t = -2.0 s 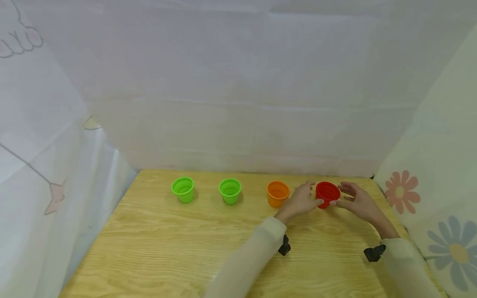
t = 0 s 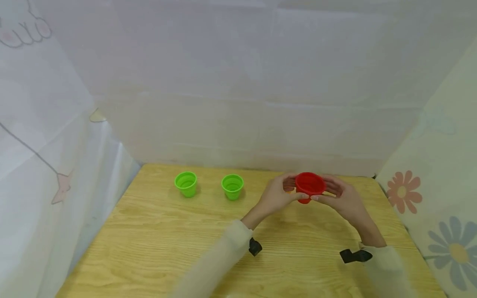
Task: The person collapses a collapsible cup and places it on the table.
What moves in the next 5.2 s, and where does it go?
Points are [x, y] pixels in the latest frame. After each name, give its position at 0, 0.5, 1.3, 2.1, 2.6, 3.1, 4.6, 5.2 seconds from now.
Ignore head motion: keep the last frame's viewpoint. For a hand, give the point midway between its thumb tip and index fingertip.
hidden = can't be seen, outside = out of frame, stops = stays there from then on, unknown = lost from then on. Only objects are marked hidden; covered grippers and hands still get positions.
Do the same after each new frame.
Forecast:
red collapsible cup: [309, 186] [279, 197] [256, 205] [257, 214] [258, 220] [256, 224] [260, 222] [260, 224]
left hand: [300, 186] [268, 198] [245, 205] [246, 211] [243, 208] [244, 212] [248, 220] [247, 218]
right hand: [309, 186] [278, 198] [257, 205] [256, 211] [257, 213] [256, 214] [261, 217] [261, 218]

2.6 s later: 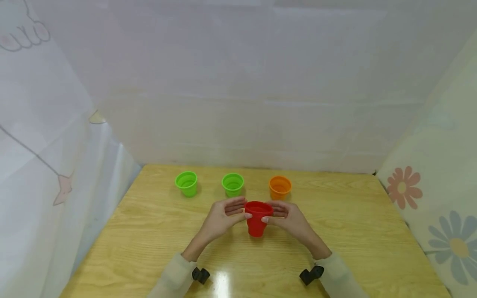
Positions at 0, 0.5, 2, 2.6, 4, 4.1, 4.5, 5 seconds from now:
red collapsible cup: [258, 218] [256, 222] [260, 220] [261, 222] [259, 227] stops
left hand: [243, 207] [244, 210] [248, 219] [248, 216] [250, 220] [250, 221] [250, 223] [249, 225]
right hand: [257, 211] [256, 213] [261, 215] [261, 216] [258, 223] stops

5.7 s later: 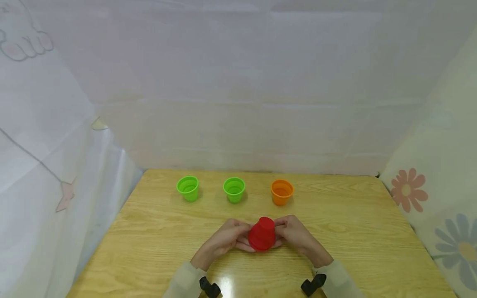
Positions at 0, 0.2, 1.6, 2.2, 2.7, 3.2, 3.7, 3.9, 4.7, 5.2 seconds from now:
red collapsible cup: [262, 235] [262, 234] [261, 231] [261, 233] [259, 224] [263, 219] [263, 226] [263, 225] [264, 219] [264, 226]
left hand: [251, 230] [251, 229] [249, 227] [249, 226] [246, 219] [250, 218] stops
right hand: [261, 229] [261, 229] [263, 226] [261, 226] [263, 222] [267, 218] [266, 221] [266, 219] [268, 214] [266, 218]

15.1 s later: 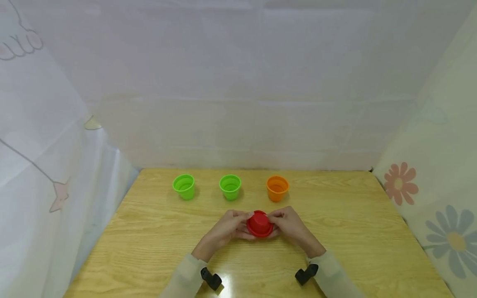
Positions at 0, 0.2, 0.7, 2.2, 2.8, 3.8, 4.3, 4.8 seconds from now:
red collapsible cup: [260, 224] [260, 224] [260, 224] [258, 220] [257, 227] [260, 213] [260, 223] [259, 215]

